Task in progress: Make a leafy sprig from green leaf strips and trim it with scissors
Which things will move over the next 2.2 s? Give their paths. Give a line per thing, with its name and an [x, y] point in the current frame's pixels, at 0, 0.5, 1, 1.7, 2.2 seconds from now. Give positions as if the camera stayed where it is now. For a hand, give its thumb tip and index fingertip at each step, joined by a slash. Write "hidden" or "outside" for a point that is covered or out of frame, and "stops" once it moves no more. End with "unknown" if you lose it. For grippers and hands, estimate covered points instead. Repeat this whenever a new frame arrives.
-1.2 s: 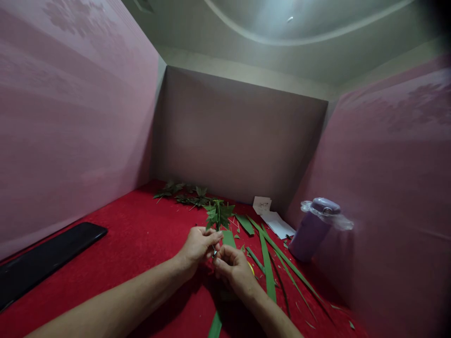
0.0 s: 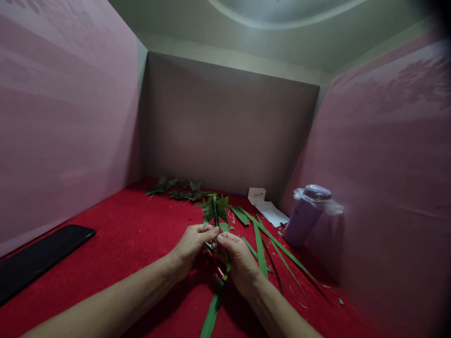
left hand: [222, 229]/[220, 238] [218, 222]/[220, 228] [213, 218]/[210, 223] [216, 221]/[215, 226] [216, 221]/[213, 228]
right hand: [218, 236]/[215, 239] [222, 236]/[223, 237] [216, 240]/[217, 244] [218, 237]/[221, 242] [218, 235]/[222, 248]

